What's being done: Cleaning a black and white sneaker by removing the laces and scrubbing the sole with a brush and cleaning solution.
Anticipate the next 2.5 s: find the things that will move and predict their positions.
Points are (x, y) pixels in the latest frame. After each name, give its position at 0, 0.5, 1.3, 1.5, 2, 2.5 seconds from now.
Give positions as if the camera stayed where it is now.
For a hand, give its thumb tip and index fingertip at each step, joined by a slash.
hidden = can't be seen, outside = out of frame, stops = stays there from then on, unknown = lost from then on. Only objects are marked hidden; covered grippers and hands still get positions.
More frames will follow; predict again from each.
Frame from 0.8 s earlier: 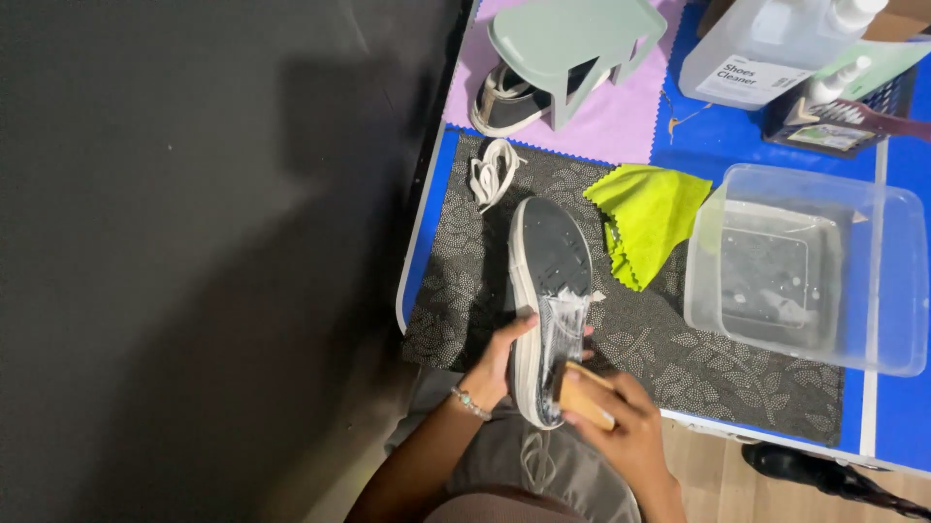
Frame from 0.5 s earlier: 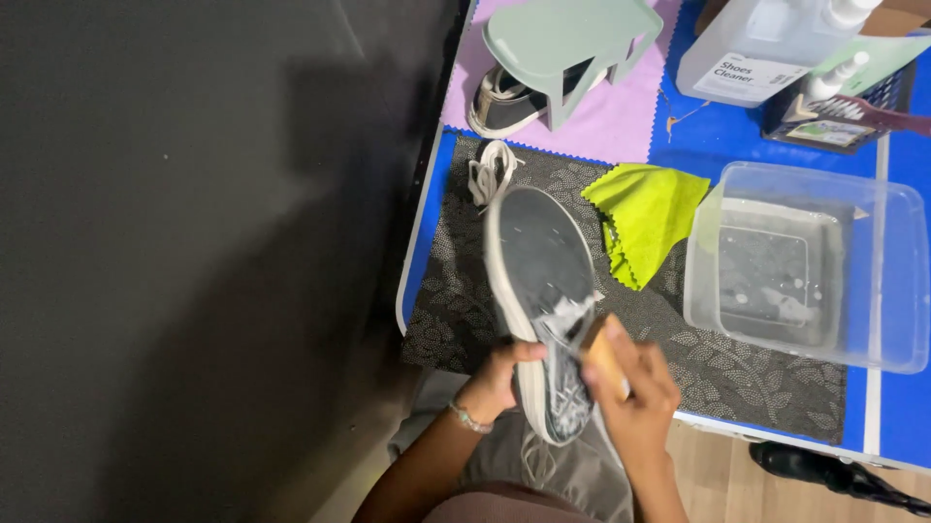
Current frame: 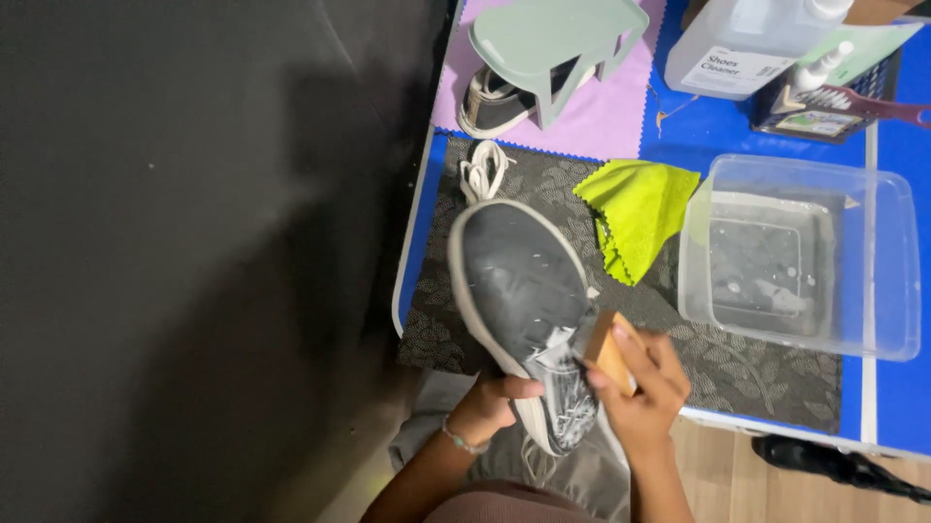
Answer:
black and white sneaker: (527, 320) (506, 326) (515, 330) (481, 309) (478, 307) (514, 313)
wooden scrub brush: (611, 353) (587, 380) (595, 384) (578, 435) (574, 421) (590, 367)
left hand: (538, 388)/(554, 332) (520, 388)/(548, 340) (526, 396)/(538, 356) (484, 369)/(544, 309) (449, 354)/(547, 314) (495, 360)/(528, 348)
right hand: (588, 378)/(617, 341) (572, 400)/(592, 367) (575, 402)/(599, 371) (563, 451)/(577, 415) (562, 439)/(574, 412) (573, 379)/(598, 342)

